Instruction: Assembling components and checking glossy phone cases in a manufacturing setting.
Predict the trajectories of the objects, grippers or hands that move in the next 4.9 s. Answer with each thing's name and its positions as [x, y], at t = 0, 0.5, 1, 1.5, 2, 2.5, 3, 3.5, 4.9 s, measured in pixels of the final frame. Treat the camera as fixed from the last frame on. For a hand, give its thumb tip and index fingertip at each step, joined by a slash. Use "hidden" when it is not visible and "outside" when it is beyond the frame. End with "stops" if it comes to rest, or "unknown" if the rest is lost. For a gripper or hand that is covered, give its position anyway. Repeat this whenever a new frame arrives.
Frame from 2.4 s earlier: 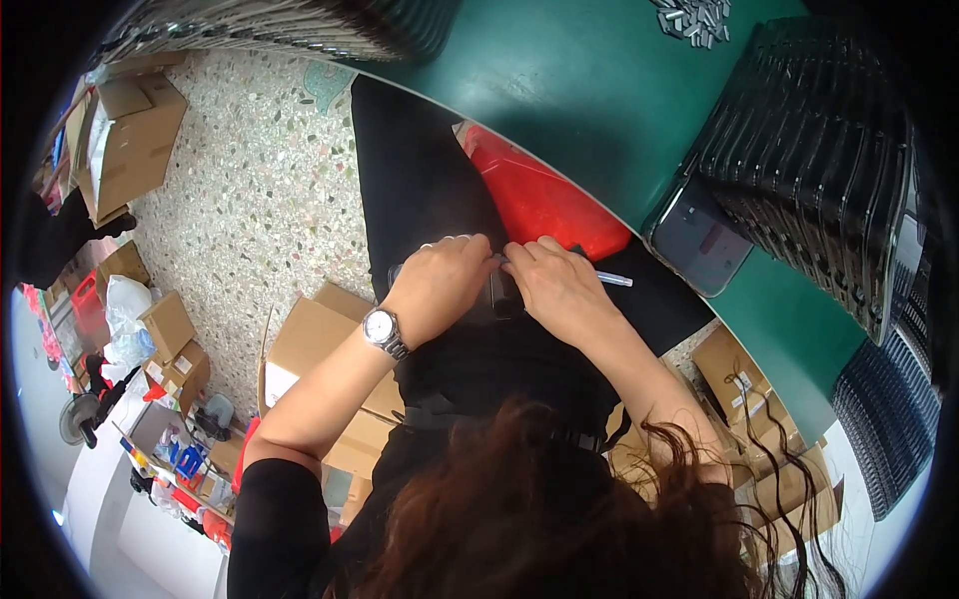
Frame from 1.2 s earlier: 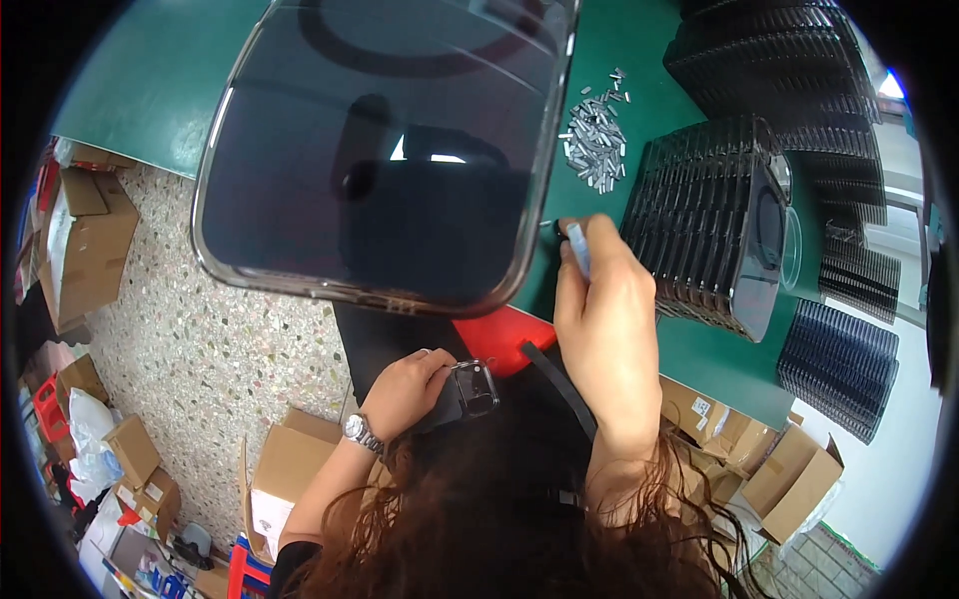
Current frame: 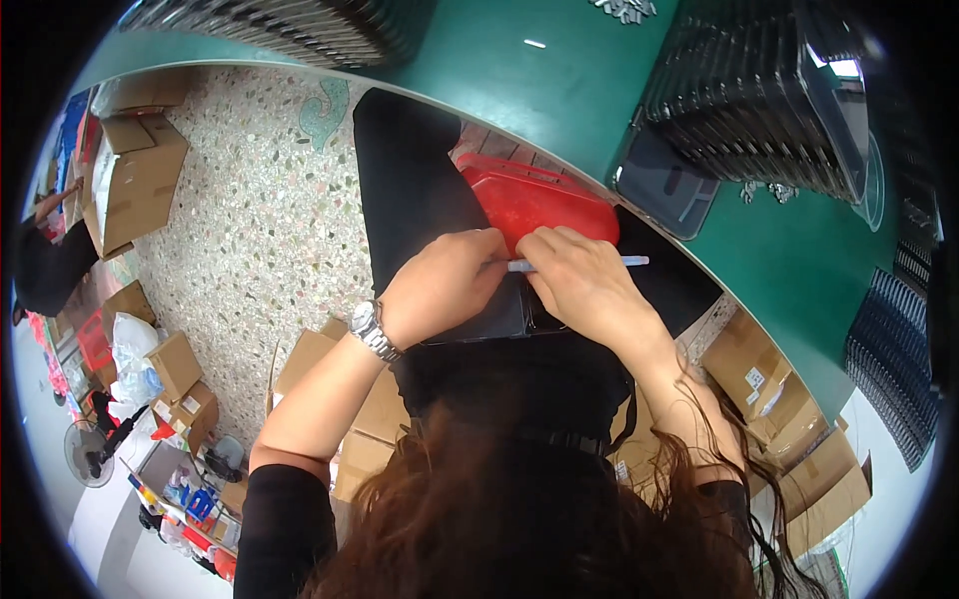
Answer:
glossy dark phone case: [494, 304] [498, 308] [500, 302] [461, 312] [388, 301] hidden hidden hidden hidden
glossy dark phone case: [839, 105] [839, 105] [839, 105] [839, 105] [839, 105] [839, 105] [839, 105] [839, 105] [460, 201]
thin white pen-like tool: [578, 264] [586, 273] [599, 283] [606, 266] [563, 267] [569, 272] [560, 278] [558, 276] [747, 342]
left hand: [495, 266]/[498, 255] [515, 272]/[506, 264] [514, 271]/[507, 264] [475, 311]/[472, 289] [418, 389]/[358, 256] unknown
right hand: [538, 273]/[537, 258] [545, 277]/[544, 264] [534, 277]/[541, 273] [508, 292]/[513, 252] [533, 270]/[544, 216] [536, 223]/[527, 217] [526, 215]/[522, 216] [529, 216]/[525, 205] [724, 337]/[701, 303]

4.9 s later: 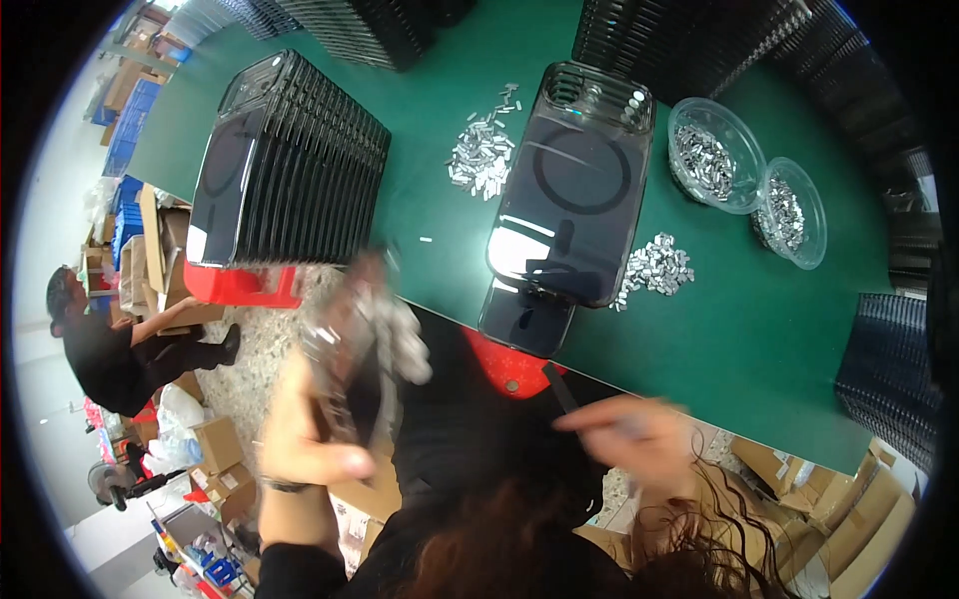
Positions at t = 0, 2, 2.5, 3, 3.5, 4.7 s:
glossy dark phone case: [352, 359] [404, 365] [405, 374] [462, 409] [476, 410] [485, 408]
thin white pen-like tool: [629, 431] [447, 253] [457, 396] [515, 383] [538, 377] [568, 402]
small silver button piece: [426, 240] hidden [406, 385] [481, 377] hidden hidden
left hand: [378, 457]/[364, 278] [390, 368]/[395, 334] [381, 352]/[383, 340] [464, 379]/[464, 371] [479, 377]/[476, 369] [489, 389]/[487, 382]
right hand: [600, 430]/[578, 404] [443, 251]/[441, 229] [425, 386]/[424, 379] [500, 383]/[498, 374] [509, 380]/[509, 369] [508, 393]/[513, 391]

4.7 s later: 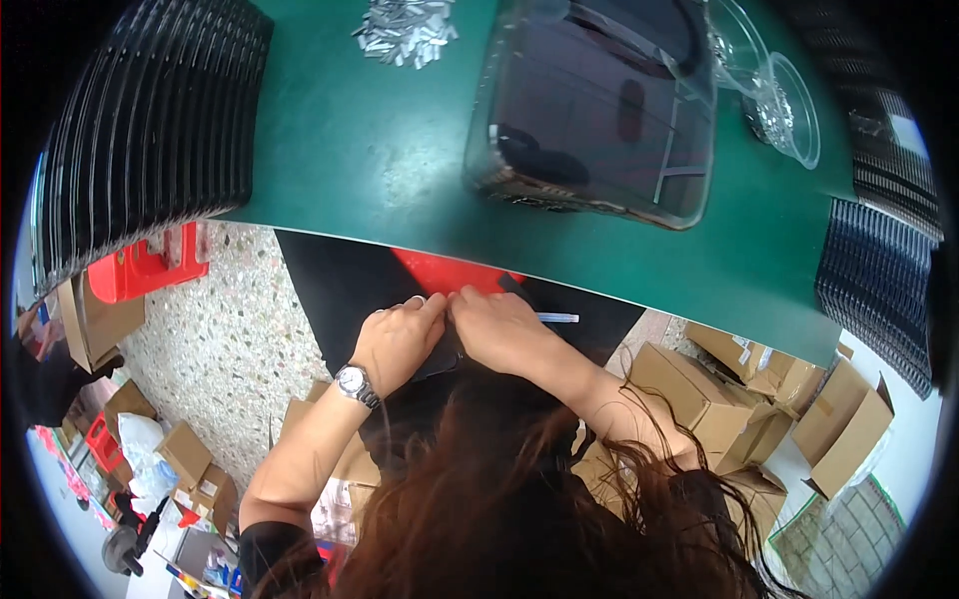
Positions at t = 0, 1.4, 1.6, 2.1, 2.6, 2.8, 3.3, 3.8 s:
glossy dark phone case: [437, 341] [437, 325] [433, 321] [426, 325] [437, 323] [434, 323] [441, 332] [428, 342]
thin white pen-like tool: [532, 316] [507, 298] [510, 291] [501, 290] [511, 288] [511, 286] [528, 303] [494, 293]
left hand: [438, 320]/[434, 311] [432, 308]/[429, 301] [426, 300]/[424, 289] [420, 292]/[419, 282] [423, 295]/[427, 280] [422, 297]/[428, 284] [425, 305]/[427, 296] [424, 302]/[422, 296]
right hand: [461, 320]/[465, 315] [468, 303]/[465, 287] [455, 293]/[450, 270] [442, 288]/[434, 262] [454, 292]/[447, 261] [459, 296]/[446, 264] [458, 303]/[459, 295] [446, 304]/[447, 295]

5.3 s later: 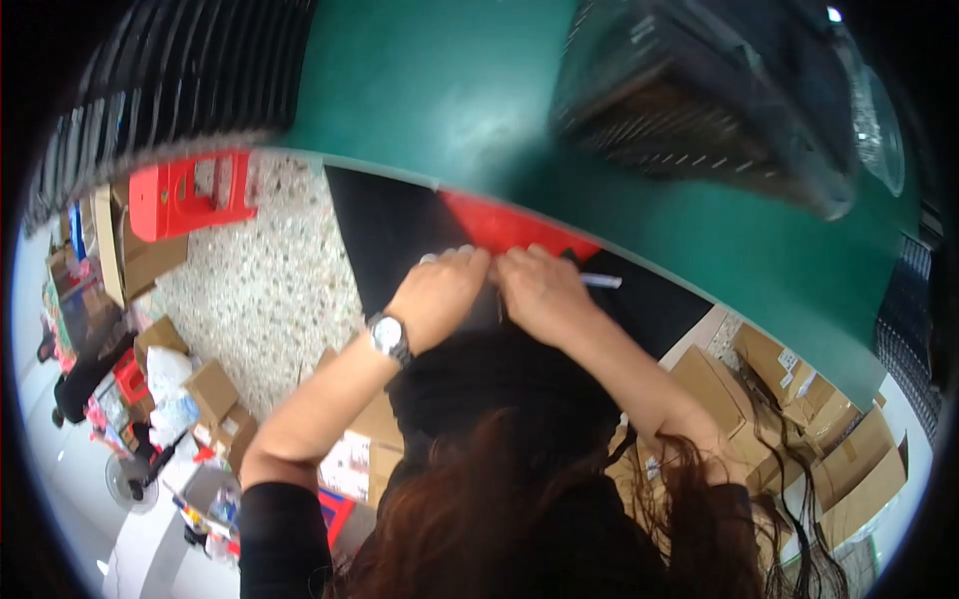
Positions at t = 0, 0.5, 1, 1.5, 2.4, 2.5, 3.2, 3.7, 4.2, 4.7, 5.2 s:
glossy dark phone case: [479, 304] [489, 312] [499, 306] [498, 297] [507, 344] [507, 347] [498, 327] [506, 317] [422, 312] [188, 334] hidden
thin white pen-like tool: [577, 279] [767, 325] [785, 202] [777, 191] [594, 300] [595, 304] [567, 298] [611, 299] [570, 279] outside [660, 595]
left hand: [471, 277]/[473, 269] [498, 273]/[496, 270] [502, 266]/[500, 263] [498, 260]/[495, 255] [520, 297]/[520, 292] [522, 299]/[523, 295] [516, 291]/[513, 280] [509, 281]/[509, 274] [414, 354]/[426, 287] [222, 503]/[163, 298] unknown
right hand: [501, 279]/[506, 274] [724, 291]/[721, 252] [768, 187]/[769, 171] [766, 189]/[767, 164] [553, 313]/[551, 297] [555, 316]/[557, 302] [542, 298]/[544, 285] [540, 288]/[540, 277] [476, 301]/[467, 260] outside outside

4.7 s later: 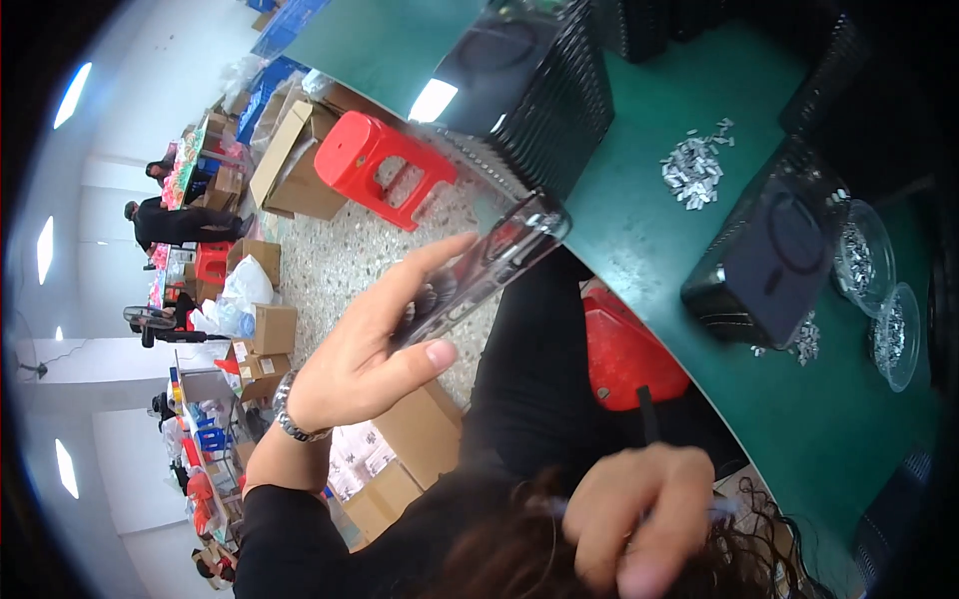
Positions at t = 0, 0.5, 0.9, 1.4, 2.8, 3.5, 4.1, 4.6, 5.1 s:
glossy dark phone case: [479, 273] outside [478, 57] [619, 43] stops
glossy dark phone case: [787, 247] [787, 247] [787, 247] [787, 247] [580, 409] [572, 428] [567, 421] [571, 418] [568, 391]
thin white pen-like tool: [637, 509] [655, 527] [667, 539] [678, 485] [637, 452] [629, 428] [646, 432] [652, 438] [607, 322]
left hand: [453, 353]/[446, 243] [458, 45]/outside [527, 108]/[459, 14] [810, 284]/[859, 167] [602, 373]/[606, 370] [597, 397]/[594, 393] [591, 397]/[591, 388] [580, 389]/[584, 385] [570, 355]/[570, 360]
right hand: [614, 542]/[585, 553] outside [602, 567]/[574, 583] [650, 474]/[626, 457] [642, 428]/[646, 410] [614, 414]/[620, 401] [600, 415]/[618, 384] [604, 398]/[610, 394] [590, 297]/[625, 250]

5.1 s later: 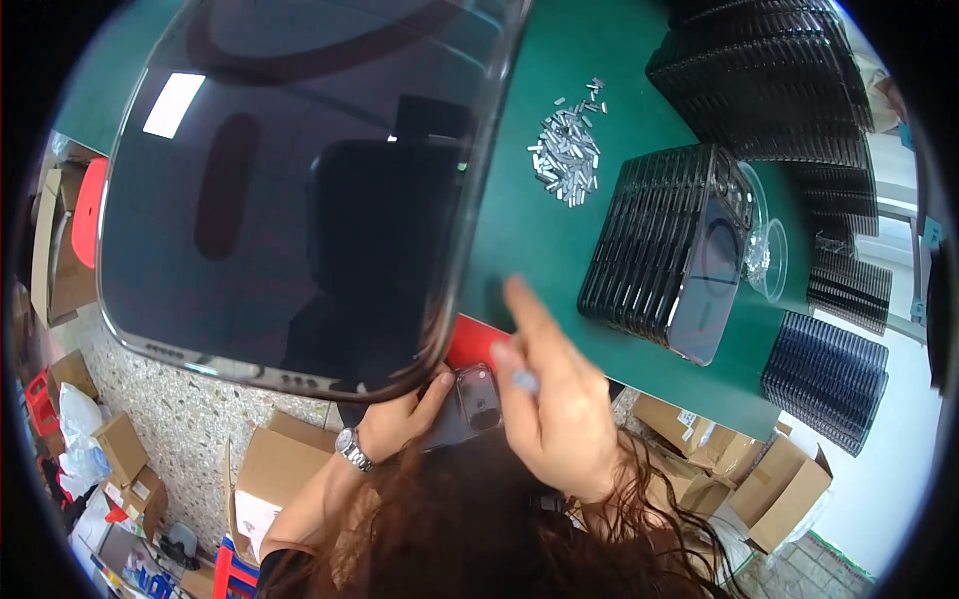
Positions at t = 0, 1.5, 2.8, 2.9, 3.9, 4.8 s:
glossy dark phone case: [457, 407] [459, 424] [467, 412] [465, 412] [299, 414] outside
thin white pen-like tool: [526, 383] [536, 398] [544, 386] [543, 385] [471, 333] hidden
left hand: [447, 378]/[446, 379] [458, 384]/[459, 377] [465, 385]/[473, 369] [464, 383]/[473, 368] [323, 428]/[308, 384] unknown
right hand: [490, 357]/[512, 283] [501, 404]/[505, 394] [501, 388]/[504, 376] [501, 388]/[504, 375] [477, 348]/[465, 325] [482, 323]/[483, 304]

